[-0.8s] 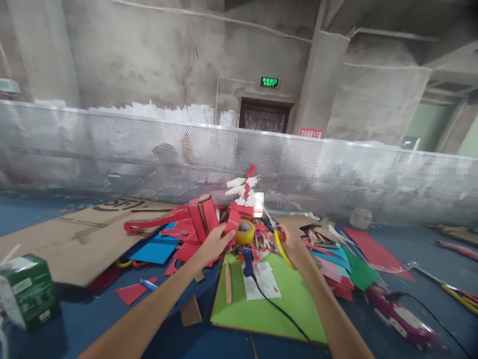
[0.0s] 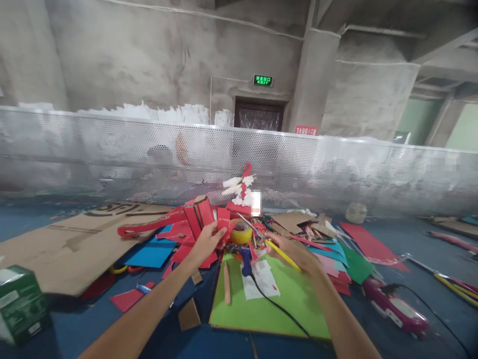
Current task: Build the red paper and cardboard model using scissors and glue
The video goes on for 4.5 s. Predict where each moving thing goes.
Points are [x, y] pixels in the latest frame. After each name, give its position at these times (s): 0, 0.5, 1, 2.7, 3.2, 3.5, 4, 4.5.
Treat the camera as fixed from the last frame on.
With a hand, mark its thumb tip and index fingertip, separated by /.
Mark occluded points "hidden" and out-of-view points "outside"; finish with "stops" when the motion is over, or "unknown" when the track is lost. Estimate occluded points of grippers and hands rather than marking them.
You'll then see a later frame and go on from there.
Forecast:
yellow-handled scissors: [270, 243] [265, 251] stops
small red paper piece: [223, 219] [233, 224] [234, 224] [230, 233] stops
left hand: [230, 228]/[225, 232] [233, 229]/[229, 238] [234, 230]/[231, 239] [234, 231]/[234, 236] [235, 233]/[235, 239] [235, 231]/[235, 236] [234, 229]/[233, 237] [234, 229]/[232, 238]
right hand: [264, 249]/[261, 242] [258, 257]/[261, 261] [256, 255]/[259, 259] [257, 254]/[260, 255] [254, 252]/[254, 254] [252, 253]/[260, 258] [253, 254]/[255, 258] [250, 250]/[256, 258]

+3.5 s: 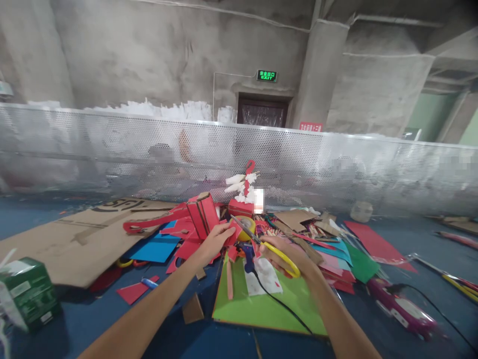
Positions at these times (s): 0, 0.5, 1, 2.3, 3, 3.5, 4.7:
yellow-handled scissors: [267, 246] [267, 247] [267, 248] [288, 256] [287, 266] stops
small red paper piece: [235, 229] [233, 229] [233, 229] [234, 228] [248, 231] [243, 223] [240, 203]
red paper and cardboard model: [202, 214] [202, 214] [202, 214] [202, 214] [202, 214] hidden [229, 201]
left hand: [238, 228]/[238, 233] [237, 226]/[236, 234] [237, 226]/[235, 235] [235, 226]/[231, 230] [229, 223]/[238, 217] unknown
right hand: [255, 249]/[263, 255] [256, 250]/[258, 255] [253, 247]/[259, 254] [286, 255]/[291, 254] [248, 231]/[253, 228] [244, 222]/[250, 218] [243, 202]/[248, 199]

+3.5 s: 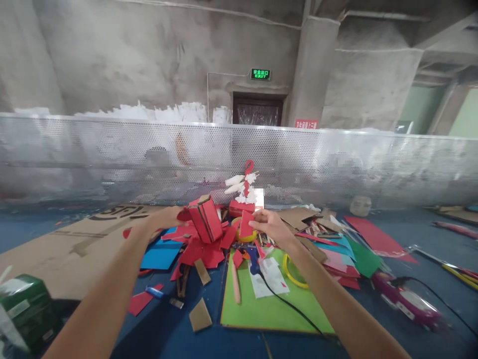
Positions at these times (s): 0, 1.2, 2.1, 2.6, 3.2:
small red paper piece: [246, 224] [242, 204] [243, 207] [243, 208] [241, 205]
right hand: [247, 224]/[253, 219] [245, 203]/[250, 199] [244, 206]/[251, 202] [245, 207]/[251, 202] [242, 213]/[250, 204]

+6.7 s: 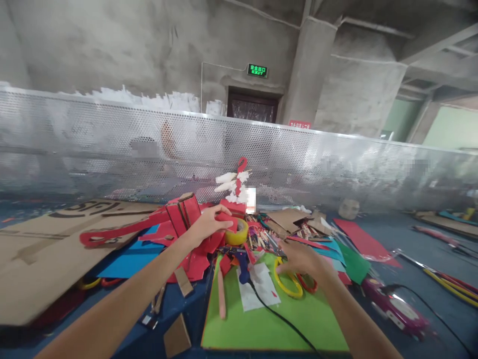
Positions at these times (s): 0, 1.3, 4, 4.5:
yellow-handled scissors: [283, 267] [268, 249] [263, 251] [273, 247]
right hand: [281, 270]/[279, 246] [266, 250]/[255, 242] [254, 256]/[251, 250] [258, 245]/[264, 246]

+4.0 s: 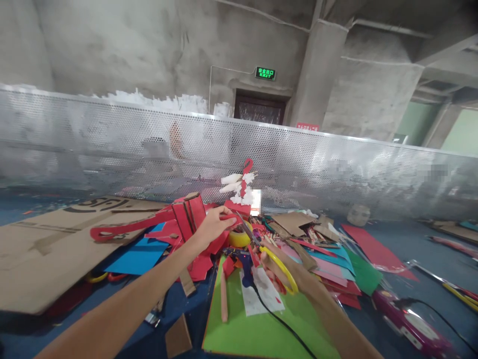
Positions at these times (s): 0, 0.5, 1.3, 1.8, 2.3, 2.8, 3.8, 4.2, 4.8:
yellow-handled scissors: [267, 254] [278, 251] [285, 275] stops
small red paper piece: [230, 220] [229, 218] [233, 221] [235, 213] [240, 204] [239, 205] [239, 207] [237, 209] [249, 204]
red paper and cardboard model: [189, 214] [189, 214] [189, 214] [191, 221] [209, 199] [225, 204] [225, 206] [225, 207] [229, 211]
left hand: [242, 220]/[231, 219] [239, 220]/[233, 219] [238, 227]/[238, 217] [167, 214]/[172, 205] [192, 202]/[192, 200] [211, 210]/[212, 207] [212, 214]/[216, 209] [210, 212]/[221, 197] [206, 213]/[230, 203]
right hand: [258, 259]/[254, 253] [262, 249]/[268, 250] [237, 231]/[239, 226] [236, 214]/[242, 212] [241, 205]/[247, 202] [241, 205]/[247, 202] [239, 208]/[246, 204] [238, 210]/[245, 205] [249, 204]/[252, 202]

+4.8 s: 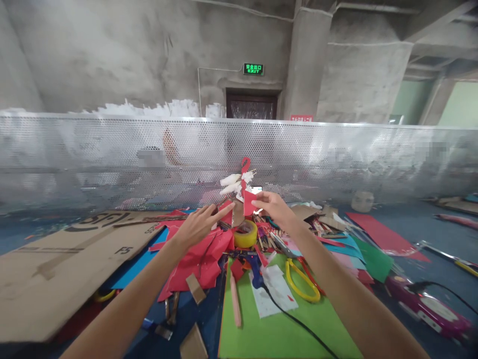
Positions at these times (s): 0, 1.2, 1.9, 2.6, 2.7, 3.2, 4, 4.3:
small red paper piece: [249, 203] [225, 300] stops
blue hot glue gun: [255, 269] [255, 269] [262, 244] [274, 204] [272, 196] [266, 203] stops
left hand: [208, 218]/[231, 204] [212, 218]/[230, 200] [212, 218]/[232, 201] [213, 216]/[223, 195] stops
right hand: [250, 204]/[253, 201] [275, 239]/[273, 232] [266, 257]/[263, 236] [275, 218]/[274, 225] [271, 205]/[269, 217] [258, 206]/[267, 213] [259, 208]/[269, 211] [258, 207]/[267, 209]

